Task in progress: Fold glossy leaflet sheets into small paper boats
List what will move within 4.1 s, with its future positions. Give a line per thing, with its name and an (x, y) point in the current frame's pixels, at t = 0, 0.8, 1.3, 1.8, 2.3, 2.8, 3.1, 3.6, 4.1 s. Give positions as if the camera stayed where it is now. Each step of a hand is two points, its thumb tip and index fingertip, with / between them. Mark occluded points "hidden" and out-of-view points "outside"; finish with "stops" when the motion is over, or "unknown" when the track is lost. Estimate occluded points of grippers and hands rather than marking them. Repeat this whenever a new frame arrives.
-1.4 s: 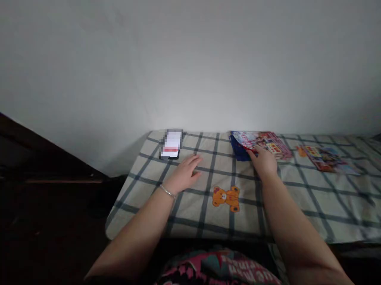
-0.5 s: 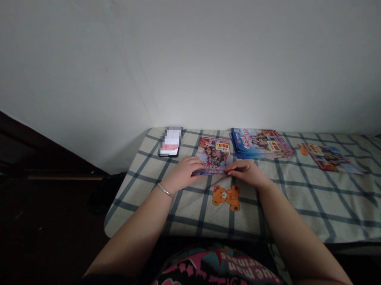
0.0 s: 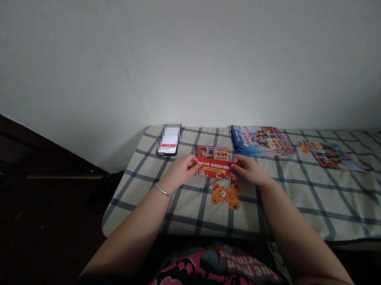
left hand: (200, 165)/(196, 167) (201, 164)/(202, 159) (202, 165)/(200, 152) (203, 165)/(201, 149) (204, 160)/(202, 147) (208, 166)/(204, 153) (203, 158)/(202, 153) (197, 157)/(198, 144) (196, 154)/(199, 149)
right hand: (230, 166)/(235, 169) (227, 159)/(228, 160) (225, 159)/(225, 159) (224, 159)/(224, 159) (225, 158)/(224, 158) (224, 159)/(223, 158) (224, 158)/(224, 159) (225, 156)/(225, 156) (225, 154)/(226, 151)

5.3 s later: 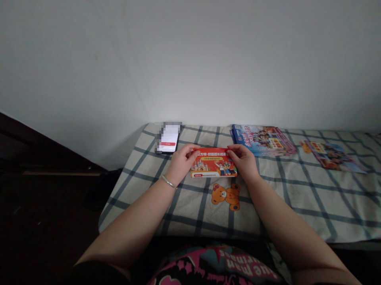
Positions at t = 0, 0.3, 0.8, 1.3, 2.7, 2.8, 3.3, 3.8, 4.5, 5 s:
left hand: (197, 152)/(199, 149) (197, 152)/(198, 147) (196, 151)/(198, 149) (195, 151)/(197, 148) (196, 152)/(197, 154) (195, 152)/(197, 154) (195, 152)/(198, 151) (197, 155)/(198, 156) (209, 173)/(200, 158) (211, 176)/(200, 157)
right hand: (227, 151)/(228, 149) (227, 151)/(229, 150) (227, 151)/(229, 150) (227, 152)/(226, 150) (225, 154)/(222, 154) (225, 153)/(222, 154) (224, 153)/(218, 152) (219, 159)/(217, 154) (213, 172)/(217, 155) (211, 175)/(217, 154)

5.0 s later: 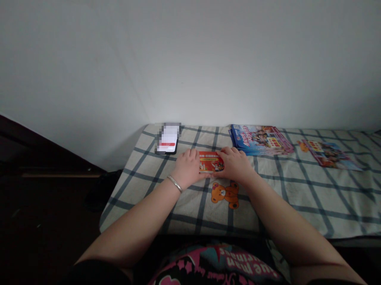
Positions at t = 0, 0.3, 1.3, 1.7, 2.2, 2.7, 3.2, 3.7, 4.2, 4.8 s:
colorful glossy leaflet: (211, 162) (211, 163) (210, 164) (210, 164) (210, 163) (210, 158) (209, 155) stops
left hand: (211, 175)/(199, 157) (206, 176)/(198, 153) (193, 175)/(198, 160) (193, 175)/(198, 168) (209, 177)/(211, 168) (206, 173)/(206, 171) (206, 166)/(203, 167) (207, 162)/(206, 164) (207, 161)/(207, 164) (203, 159)/(203, 161)
right hand: (211, 174)/(216, 154) (214, 177)/(217, 153) (222, 175)/(226, 153) (223, 176)/(228, 150) (214, 177)/(215, 153) (216, 174)/(214, 169) (217, 165)/(216, 167) (216, 162)/(214, 163) (213, 163)/(211, 163) (219, 161)/(217, 162)

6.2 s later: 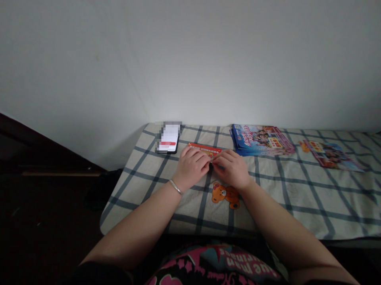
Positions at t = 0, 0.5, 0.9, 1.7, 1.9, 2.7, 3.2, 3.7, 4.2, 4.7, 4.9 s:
colorful glossy leaflet: (207, 152) (210, 152) (214, 152) (213, 154) (213, 153) (211, 158) (210, 159) (212, 164) stops
left hand: (207, 162)/(208, 164) (200, 158)/(201, 159) (193, 155)/(195, 157) (203, 162)/(204, 162) (201, 160)/(203, 161) (197, 158)/(200, 153) (200, 163)/(202, 148) (200, 159)/(204, 150) (201, 156)/(205, 156) (203, 160)/(206, 156) (203, 160)/(206, 157)
right hand: (214, 163)/(213, 166) (222, 161)/(222, 165) (226, 159)/(228, 163) (219, 165)/(218, 167) (222, 165)/(217, 163) (218, 174)/(219, 171) (218, 173)/(216, 172) (216, 171)/(216, 172) (214, 162)/(216, 163) (212, 161)/(215, 162) (213, 160)/(216, 159)

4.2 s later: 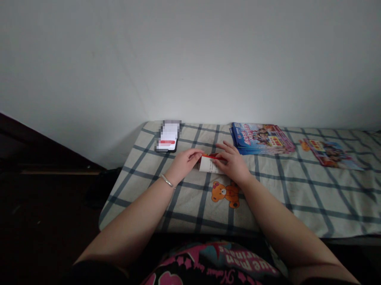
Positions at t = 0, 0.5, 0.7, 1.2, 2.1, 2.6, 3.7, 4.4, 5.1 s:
colorful glossy leaflet: (210, 163) (210, 163) (210, 163) (210, 162) (211, 160) (210, 162) (216, 163) (221, 158) (212, 165)
left hand: (200, 154)/(204, 154) (203, 158)/(206, 154) (202, 158)/(205, 155) (201, 155)/(202, 155) (200, 154)/(201, 153) (201, 154)/(202, 154) (206, 158)/(206, 157) (209, 162)/(208, 164) (206, 157)/(208, 156)
right hand: (214, 161)/(215, 161) (212, 159)/(215, 160) (213, 158)/(216, 157) (215, 160)/(215, 155) (219, 155)/(219, 154) (216, 157)/(214, 156) (218, 154)/(219, 157) (227, 151)/(227, 153) (214, 158)/(214, 160)

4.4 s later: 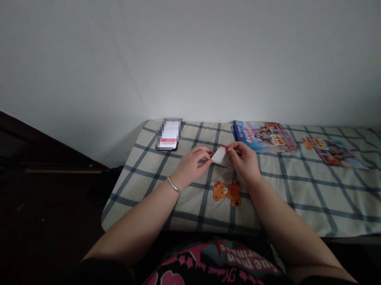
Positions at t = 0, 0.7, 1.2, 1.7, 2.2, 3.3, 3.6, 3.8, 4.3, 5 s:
colorful glossy leaflet: (222, 157) (213, 164) (212, 163) (209, 160) (210, 160) stops
left hand: (211, 161)/(210, 163) (207, 155)/(209, 155) (202, 151)/(203, 152) (197, 148)/(197, 148) (199, 150)/(200, 151) (201, 154)/(203, 155) (202, 155)/(202, 157) (204, 160)/(202, 158) (208, 167)/(205, 159) (207, 166)/(205, 157)
right hand: (229, 149)/(229, 152) (216, 157)/(215, 159) (215, 157)/(216, 157) (215, 156)/(217, 155) (218, 155)/(217, 153) (219, 155)/(215, 153) (218, 156)/(214, 155) (215, 162)/(214, 155) (212, 166)/(215, 156) (213, 168)/(215, 156)

